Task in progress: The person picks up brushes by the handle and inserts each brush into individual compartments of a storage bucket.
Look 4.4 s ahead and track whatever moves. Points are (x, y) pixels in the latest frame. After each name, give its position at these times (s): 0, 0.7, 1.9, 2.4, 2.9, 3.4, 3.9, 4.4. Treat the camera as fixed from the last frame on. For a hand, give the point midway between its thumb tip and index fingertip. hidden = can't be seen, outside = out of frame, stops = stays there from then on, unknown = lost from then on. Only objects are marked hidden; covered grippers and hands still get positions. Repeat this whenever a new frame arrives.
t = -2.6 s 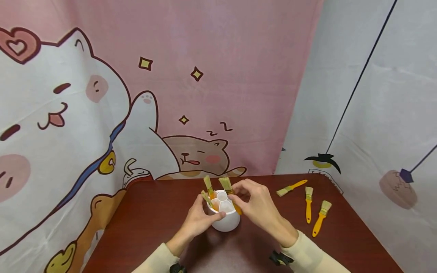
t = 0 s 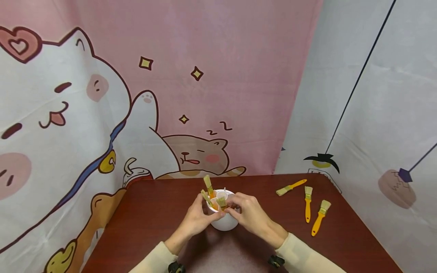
yellow-handled paint brush: (223, 204) (222, 207) (214, 206) stops
right hand: (230, 209) (229, 210) (240, 206) (253, 198) (263, 193) (270, 189) (278, 186) (286, 185)

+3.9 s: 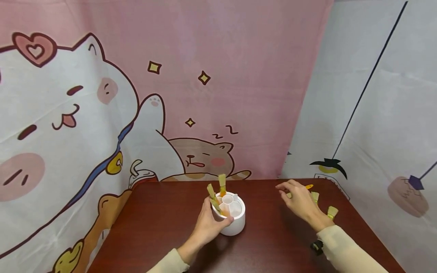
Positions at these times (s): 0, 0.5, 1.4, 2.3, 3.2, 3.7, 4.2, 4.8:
yellow-handled paint brush: (306, 188) (306, 188) (295, 193) (292, 199) (288, 203) (285, 202) (281, 199) (273, 198)
right hand: (284, 191) (292, 190) (302, 193) (294, 201) (289, 203) (287, 201) (282, 199) (275, 198)

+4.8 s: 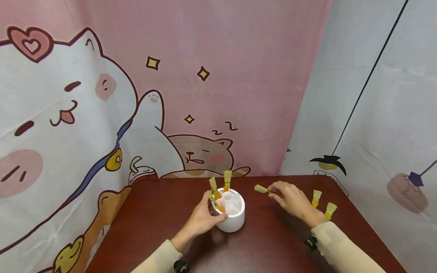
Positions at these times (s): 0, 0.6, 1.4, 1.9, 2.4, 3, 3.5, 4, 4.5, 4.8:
yellow-handled paint brush: (271, 193) (266, 194) (261, 194) (257, 196) (253, 197) (248, 198) (242, 200) (238, 200) (233, 201) (232, 203)
right hand: (274, 194) (268, 196) (263, 197) (259, 199) (256, 200) (250, 201) (245, 203) (240, 204) (236, 206) (235, 206)

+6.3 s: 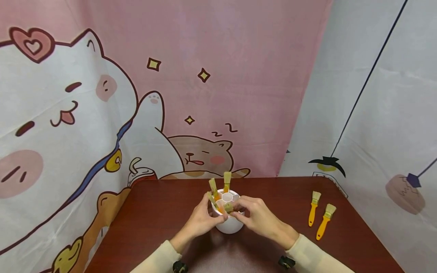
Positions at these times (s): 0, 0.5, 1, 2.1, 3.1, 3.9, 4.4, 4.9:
right hand: (235, 213) (235, 216) (235, 215) (249, 212) (273, 204) (286, 199) (293, 199) (303, 200)

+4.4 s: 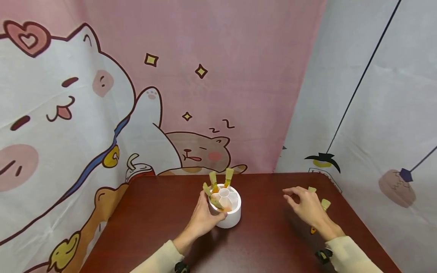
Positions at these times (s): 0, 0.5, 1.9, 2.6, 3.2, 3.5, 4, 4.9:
yellow-handled paint brush: (312, 191) (312, 191) (306, 200) (308, 199) (305, 196) (303, 195) (303, 194) (296, 195)
right hand: (289, 194) (299, 196) (314, 203) (310, 200) (309, 198) (307, 197) (306, 196) (297, 194)

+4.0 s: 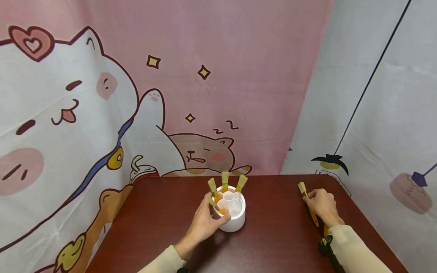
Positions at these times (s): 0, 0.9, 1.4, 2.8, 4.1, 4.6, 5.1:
yellow-handled paint brush: (308, 202) (300, 206) (288, 205) (275, 202) (257, 211) (254, 213) (248, 213)
right hand: (312, 199) (303, 197) (295, 197) (280, 198) (265, 200) (260, 201) (254, 202)

